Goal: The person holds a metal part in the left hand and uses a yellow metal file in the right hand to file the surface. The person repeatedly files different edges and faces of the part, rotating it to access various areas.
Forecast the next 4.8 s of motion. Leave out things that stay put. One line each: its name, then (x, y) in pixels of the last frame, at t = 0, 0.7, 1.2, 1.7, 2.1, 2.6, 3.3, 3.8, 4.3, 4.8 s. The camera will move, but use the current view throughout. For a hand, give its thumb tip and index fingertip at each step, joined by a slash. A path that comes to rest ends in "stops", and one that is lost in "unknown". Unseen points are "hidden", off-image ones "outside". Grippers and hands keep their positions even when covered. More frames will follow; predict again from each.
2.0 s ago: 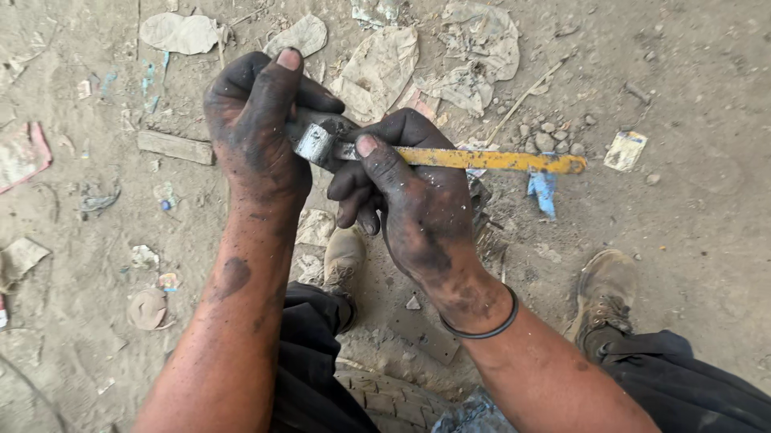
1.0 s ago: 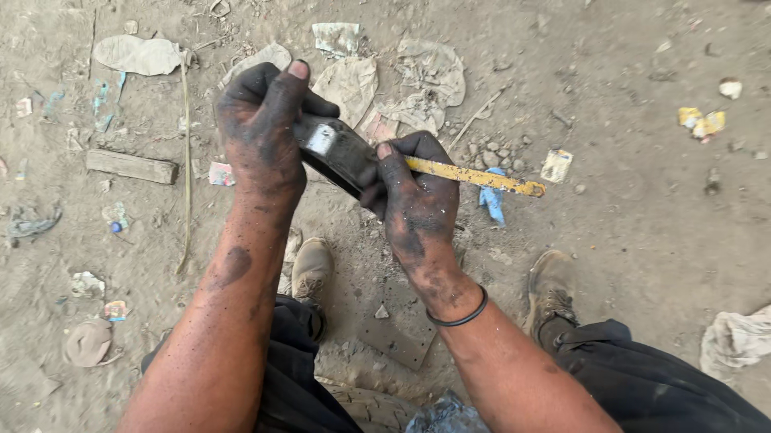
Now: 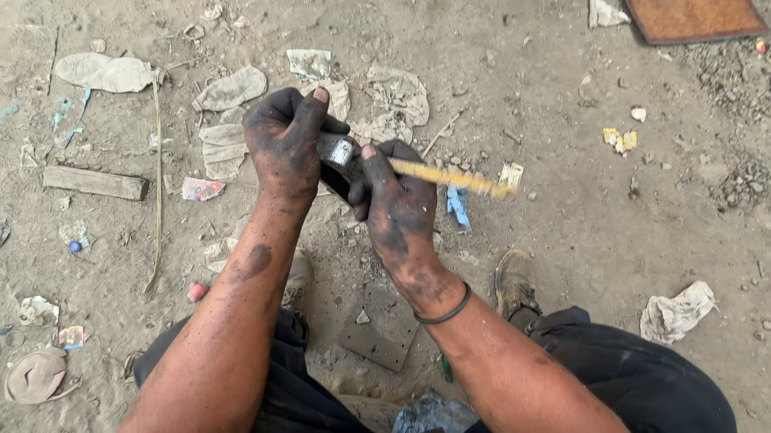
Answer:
greasy cast metal housing: (345, 166) (369, 190) (379, 193) (386, 181) (386, 174) (384, 172) (378, 169) (376, 169) (373, 172) (373, 181)
yellow metal file blade: (436, 174) (493, 171) (493, 182) (479, 219) (496, 206) (473, 193) (474, 190) (472, 189) (455, 226) (466, 198)
left hand: (319, 93)/(318, 126) (336, 95)/(333, 123) (361, 124)/(355, 151) (367, 118)/(363, 146) (360, 110)/(363, 140) (340, 103)/(344, 137) (341, 98)/(343, 129) (340, 94)/(342, 128) (339, 92)/(342, 122) (339, 101)/(341, 131)
right hand: (370, 153)/(366, 169) (437, 179)/(437, 193) (421, 200)/(429, 200) (424, 190)/(428, 198) (432, 189)/(428, 201) (418, 180)/(410, 204) (411, 171)/(400, 192) (410, 174)/(402, 195) (417, 176)/(412, 196) (410, 182)/(403, 200)

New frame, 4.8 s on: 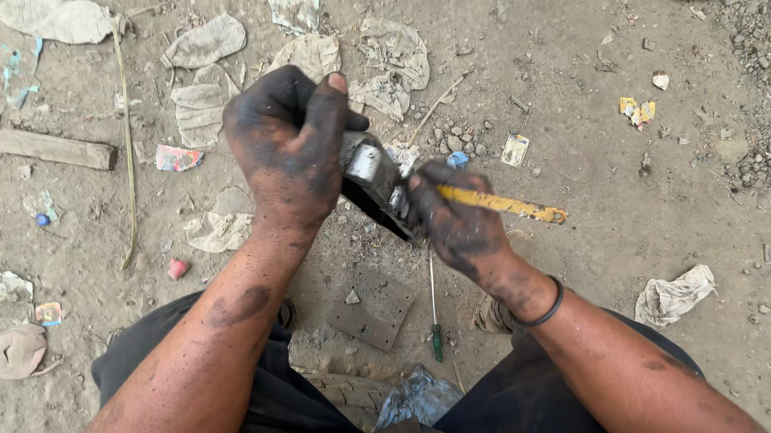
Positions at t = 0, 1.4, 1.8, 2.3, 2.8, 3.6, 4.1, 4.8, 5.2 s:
yellow metal file blade: (482, 200) (484, 180) (472, 211) (495, 195) (481, 210) (488, 193) (494, 189) (497, 206) (477, 233)
left hand: (331, 79)/(334, 119) (333, 72)/(335, 116) (330, 71)/(337, 109) (345, 77)/(340, 122) (336, 70)/(340, 114) (335, 71)/(340, 111) (345, 77)/(344, 120) (351, 73)/(347, 120) (342, 73)/(341, 120)
right hand: (416, 179)/(407, 197) (423, 168)/(413, 190) (406, 180)/(401, 202) (423, 175)/(415, 201) (417, 178)/(403, 200) (420, 172)/(407, 186) (420, 173)/(416, 196) (423, 180)/(414, 204) (412, 192)/(418, 220)

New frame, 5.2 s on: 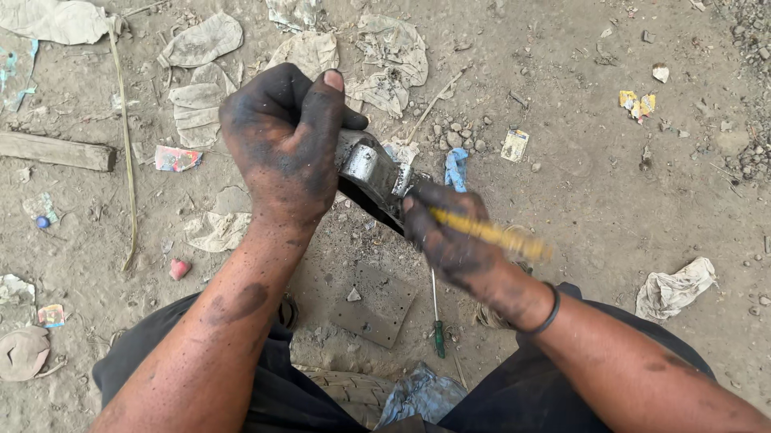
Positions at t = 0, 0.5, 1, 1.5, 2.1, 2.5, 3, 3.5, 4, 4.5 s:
greasy cast metal housing: (371, 180) (386, 175) (377, 179) (372, 171) (371, 168) (370, 170) (371, 164) (369, 161) (372, 170) (368, 169)
yellow metal file blade: (475, 229) (479, 206) (466, 250) (476, 216) (477, 209) (480, 197) (477, 199) (475, 199) (480, 196) (465, 195)
left hand: (333, 72)/(334, 120) (336, 71)/(342, 117) (336, 75)/(340, 116) (324, 73)/(332, 119) (322, 73)/(330, 115) (324, 72)/(328, 114) (318, 71)/(318, 120) (321, 65)/(319, 112) (319, 73)/(322, 115) (312, 64)/(315, 116)
right hand: (409, 189)/(416, 217) (421, 185)/(413, 208) (406, 197)/(412, 221) (412, 182)/(402, 207) (408, 186)/(395, 211) (412, 174)/(400, 205) (409, 180)/(395, 206) (409, 177)/(395, 195) (413, 169)/(399, 192) (400, 172)/(386, 193)

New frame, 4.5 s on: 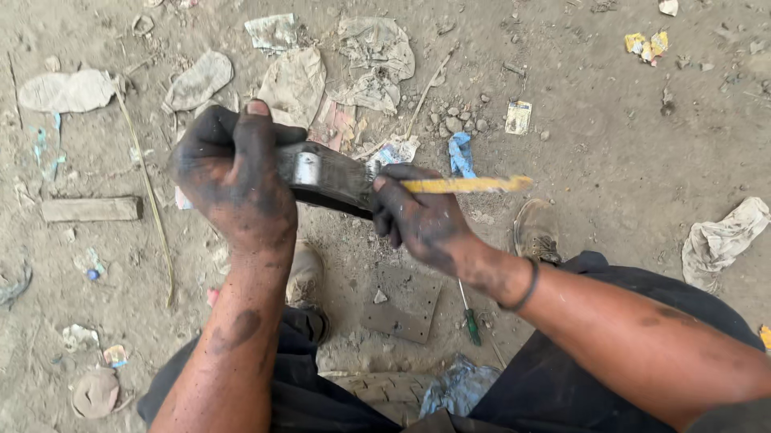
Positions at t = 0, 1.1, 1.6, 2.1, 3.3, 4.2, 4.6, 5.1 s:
greasy cast metal housing: (331, 179) (334, 171) (338, 172) (355, 179) (347, 172) (358, 202) (353, 202) (345, 183)
yellow metal file blade: (448, 185) (456, 173) (458, 166) (479, 175) (482, 194) (482, 255) (533, 229) (506, 229)
left hand: (251, 90)/(267, 138) (253, 99)/(266, 140) (260, 101)/(276, 134) (304, 111)/(314, 144) (293, 102)/(301, 141) (300, 130)/(314, 162) (298, 134)/(311, 167) (296, 119)/(313, 156)
right hand: (377, 174)/(370, 196) (378, 171)/(374, 200) (382, 155)/(374, 190) (394, 151)/(385, 184) (380, 174)/(361, 191) (409, 220)/(421, 239) (440, 201)/(426, 203) (408, 226)/(418, 226)

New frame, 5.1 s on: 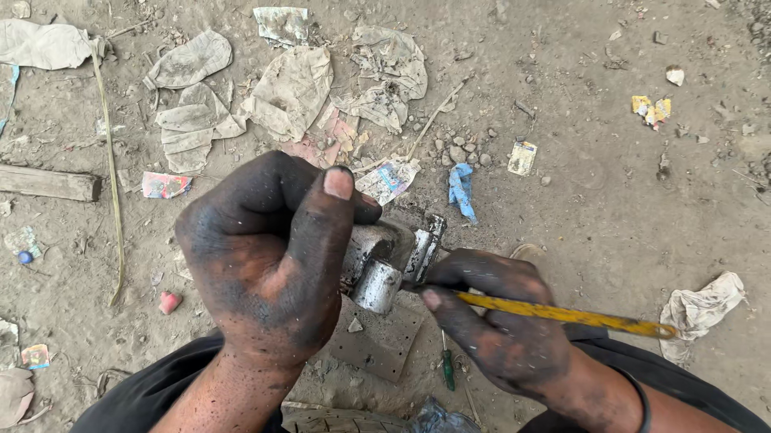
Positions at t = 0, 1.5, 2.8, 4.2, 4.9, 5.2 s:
greasy cast metal housing: (383, 256) (370, 274) (343, 280) (324, 294) (315, 290) (312, 290)
yellow metal file blade: (538, 310) (492, 187) (475, 229) (461, 302) (493, 300) (497, 320)
left hand: (335, 174)/(345, 215) (291, 180)/(296, 215) (282, 192)/(257, 238) (303, 190)/(263, 234) (292, 177)/(263, 220) (289, 177)/(263, 222)
right hand: (428, 289)/(435, 288) (429, 198)/(440, 209) (391, 251)/(390, 264) (399, 267)/(401, 274) (411, 262)/(418, 272) (405, 271)/(413, 282)

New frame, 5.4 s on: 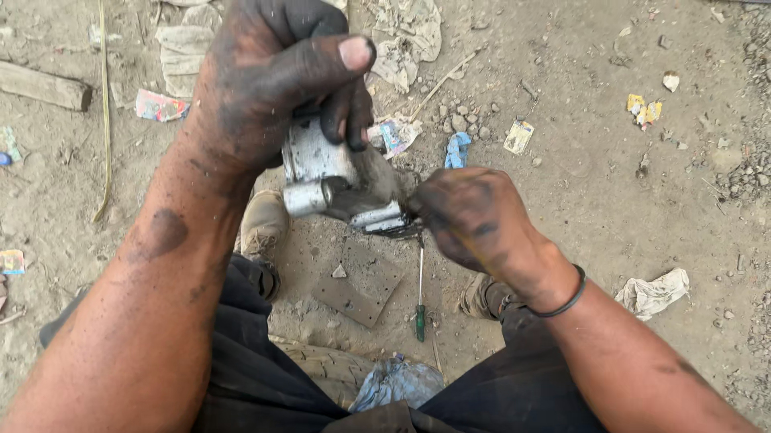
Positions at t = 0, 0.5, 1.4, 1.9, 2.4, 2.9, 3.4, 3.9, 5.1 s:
greasy cast metal housing: (354, 179) (351, 178) (402, 194) (395, 200) (393, 197) (401, 191) (406, 201) (404, 200) (342, 192)
yellow metal file blade: (471, 251) (464, 236) (454, 215) (529, 169) (458, 208) (471, 204) (487, 208) (502, 275) (485, 233)
left hand: (371, 47)/(329, 102) (371, 48)/(340, 91) (382, 128)/(335, 152) (382, 129)/(337, 151) (364, 123)/(324, 145) (376, 118)/(324, 139) (394, 129)/(344, 152) (416, 144)/(352, 167) (382, 80)/(326, 123)
right hand: (431, 213)/(419, 211) (413, 197)/(413, 199) (427, 208)/(422, 227) (476, 152)/(459, 189) (420, 204)/(416, 220) (409, 206)/(407, 223) (420, 211)/(411, 216) (439, 249)/(451, 253) (431, 200)/(436, 210)

